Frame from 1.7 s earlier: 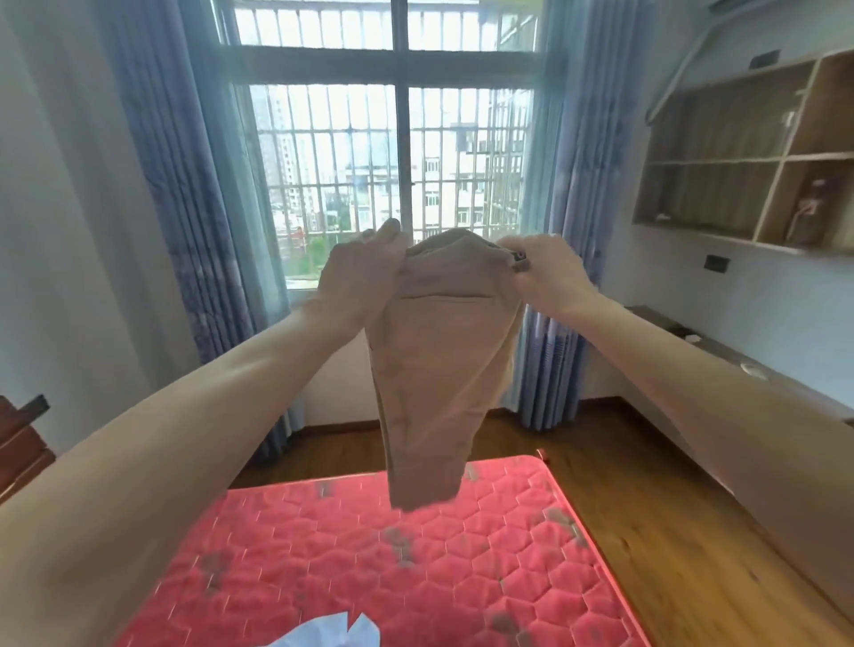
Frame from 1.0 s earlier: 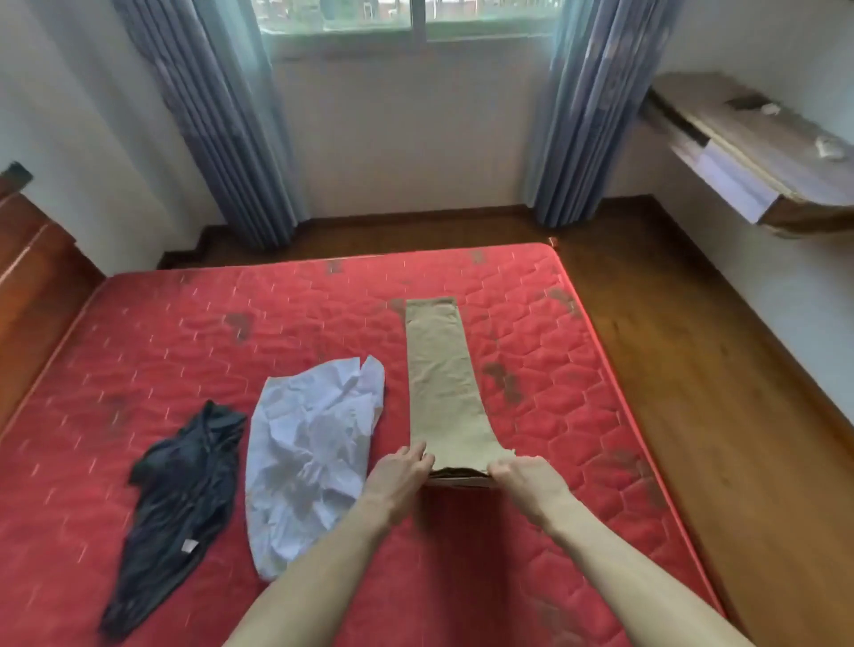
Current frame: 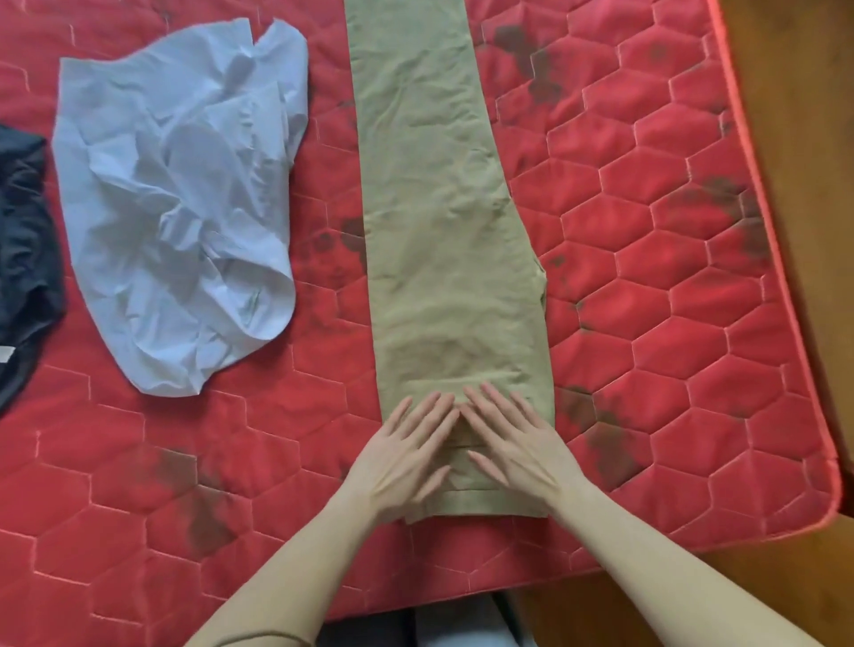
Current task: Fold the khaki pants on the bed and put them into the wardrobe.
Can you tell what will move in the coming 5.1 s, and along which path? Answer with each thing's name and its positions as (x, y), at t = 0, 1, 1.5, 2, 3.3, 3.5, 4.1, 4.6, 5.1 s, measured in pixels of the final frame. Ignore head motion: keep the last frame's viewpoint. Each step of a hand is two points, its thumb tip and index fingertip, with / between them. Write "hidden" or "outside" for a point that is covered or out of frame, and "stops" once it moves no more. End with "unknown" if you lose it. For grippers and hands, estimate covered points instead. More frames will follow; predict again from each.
khaki pants: (447, 253) (447, 253) (449, 275) (442, 254) (441, 224) (441, 224) (444, 206) (442, 246) (441, 262)
left hand: (449, 465)/(451, 407) (403, 434)/(438, 407) (417, 441)/(441, 398) (405, 351)/(406, 348) (444, 335)/(428, 285) (430, 382)/(427, 314) (398, 385)/(426, 333) (391, 369)/(396, 364) (385, 315)/(384, 310)
right hand: (471, 449)/(471, 401) (555, 411)/(507, 400) (520, 426)/(498, 403) (511, 329)/(507, 309) (463, 341)/(481, 289) (484, 377)/(478, 311) (536, 363)/(526, 328) (538, 365)/(544, 345) (514, 285)/(521, 293)

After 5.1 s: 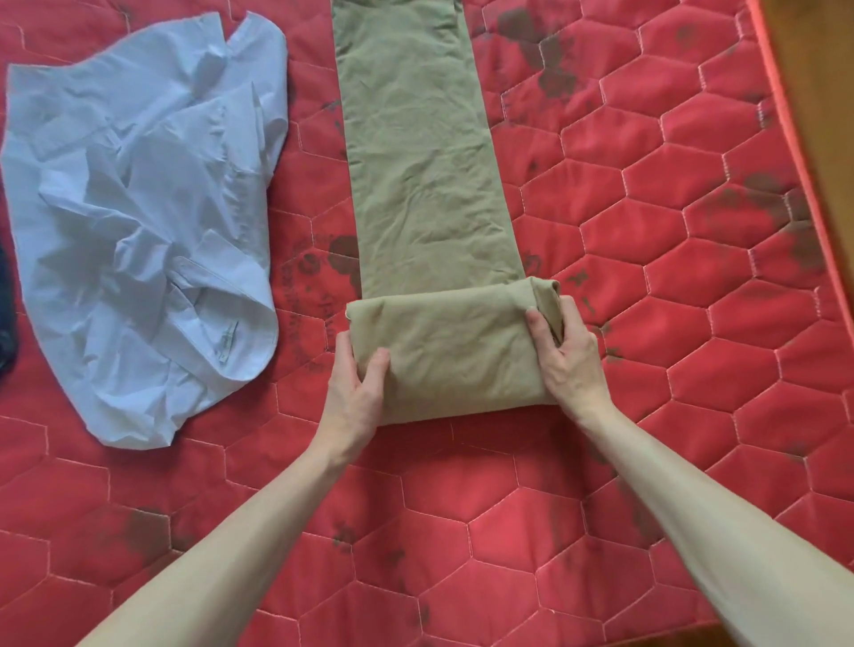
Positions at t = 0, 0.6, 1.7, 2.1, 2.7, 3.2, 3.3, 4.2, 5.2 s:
khaki pants: (444, 287) (447, 278) (440, 266) (444, 270) (439, 275) (439, 267) (440, 269) (442, 264) (436, 244)
left hand: (380, 350)/(379, 343) (391, 340)/(357, 298) (411, 413)/(426, 327) (417, 395)/(423, 362) (351, 300)/(353, 300) (407, 306)/(377, 265) (431, 325)/(411, 275) (420, 372)/(416, 304) (378, 267)/(360, 255)
right hand: (531, 311)/(539, 320) (533, 287)/(547, 247) (512, 416)/(496, 324) (558, 391)/(533, 345) (530, 225)/(526, 250) (487, 267)/(498, 226) (468, 294)/(485, 247) (514, 359)/(488, 294) (503, 225)/(519, 235)

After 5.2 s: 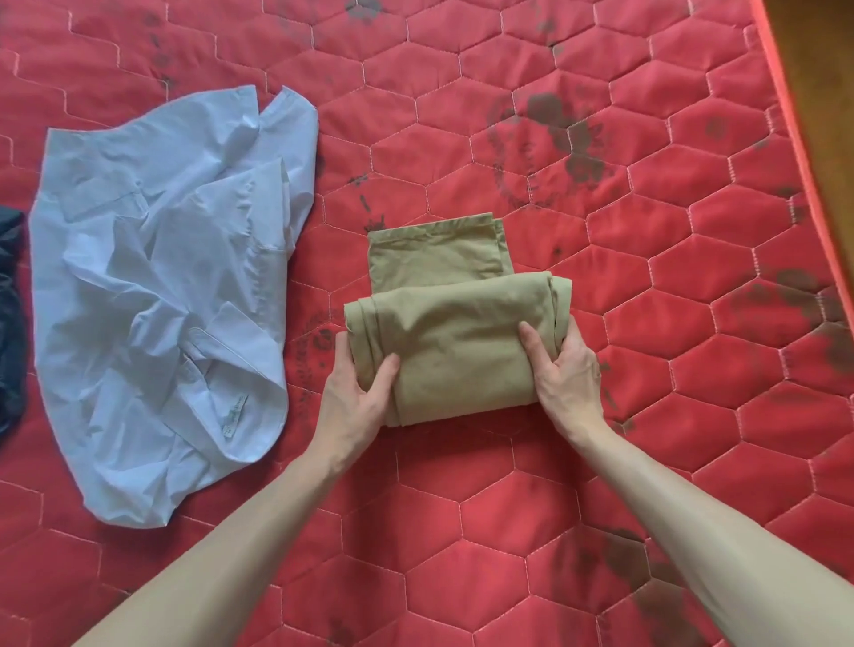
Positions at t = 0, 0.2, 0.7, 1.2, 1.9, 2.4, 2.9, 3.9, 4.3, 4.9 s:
khaki pants: (456, 336) (453, 331) (449, 327) (448, 327) (448, 328) (458, 375) hidden hidden hidden hidden
left hand: (395, 358)/(377, 342) (391, 336)/(374, 330) (394, 334)/(354, 320) (410, 374)/(367, 315) (411, 344)/(351, 323) (402, 365)/(392, 375) outside unknown
right hand: (528, 325)/(541, 326) (519, 307)/(541, 317) (509, 301)/(558, 269) (513, 308)/(563, 265) (507, 316)/(545, 280) (502, 342)/(505, 347) unknown

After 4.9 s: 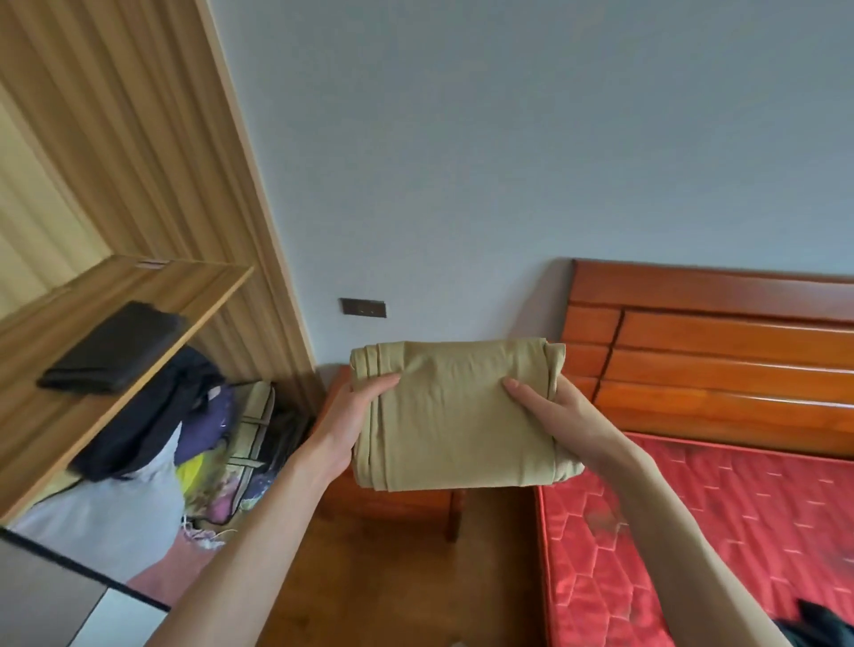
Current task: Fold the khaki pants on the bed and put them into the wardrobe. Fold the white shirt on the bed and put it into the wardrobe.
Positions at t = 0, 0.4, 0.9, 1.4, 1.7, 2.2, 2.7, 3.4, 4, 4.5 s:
khaki pants: (460, 415) (399, 338) (274, 319) (155, 302) (129, 301) (107, 302) (106, 319) (102, 307) (103, 285) hidden
left hand: (402, 374)/(409, 373) (362, 335)/(342, 327) (218, 332)/(193, 332) (110, 320)/(98, 337) (86, 322)/(73, 341) (66, 331)/(47, 350) (71, 346)/(54, 370) (73, 334)/(37, 347) outside outside
right hand: (508, 376)/(506, 378) (420, 290)/(439, 288) (307, 285)/(303, 299) (185, 272)/(199, 276) (151, 259)/(169, 273) (124, 265)/(154, 286) (116, 296)/(143, 303) (110, 299)/(101, 295) (20, 377)/outside outside

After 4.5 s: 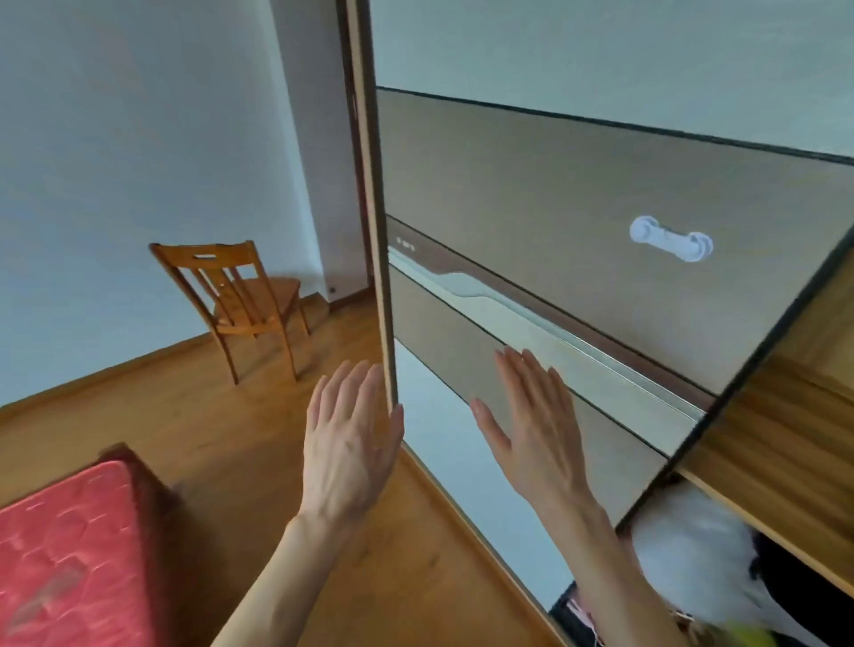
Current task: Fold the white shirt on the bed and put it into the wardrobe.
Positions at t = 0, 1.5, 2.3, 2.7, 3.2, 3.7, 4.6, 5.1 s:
right hand: (480, 395)/(500, 356) outside outside outside outside outside unknown

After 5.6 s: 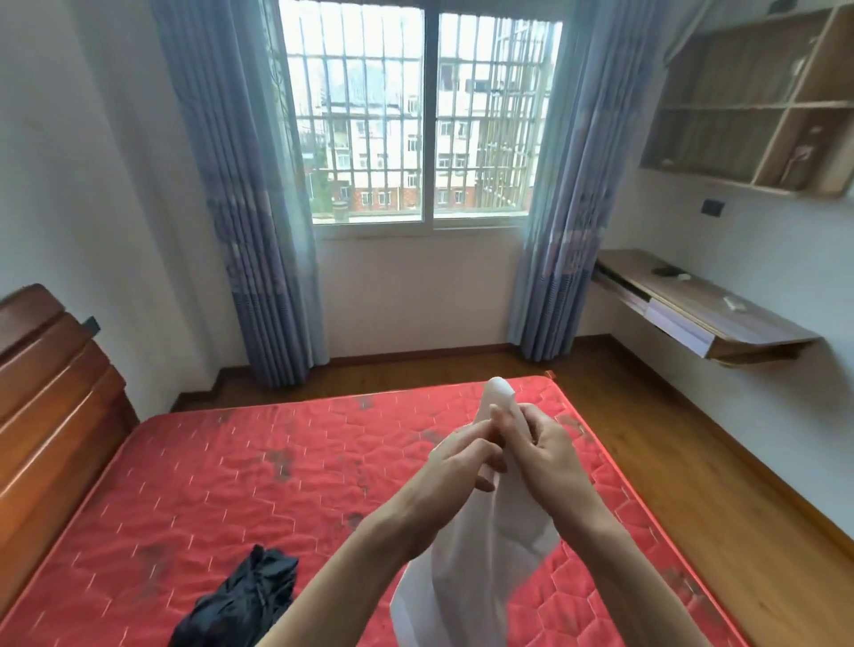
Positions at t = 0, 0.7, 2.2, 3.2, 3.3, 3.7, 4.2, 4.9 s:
white shirt: (474, 554) (486, 481) (644, 491) (581, 407) (582, 407) (571, 447) (526, 441) (522, 437)
left hand: (491, 446)/(530, 433) (413, 501)/(429, 444) (523, 411)/(511, 405) (502, 368)/(481, 359) (520, 327)/(485, 356) (489, 340)/(480, 350) (449, 356)/(421, 367) (417, 456)/(398, 471)
right hand: (498, 407)/(488, 430) (510, 302)/(489, 335) (708, 372)/(700, 375) (649, 303)/(672, 304) (659, 290)/(684, 303) (647, 326)/(652, 338) (608, 317)/(601, 324) (615, 417)/(620, 422)

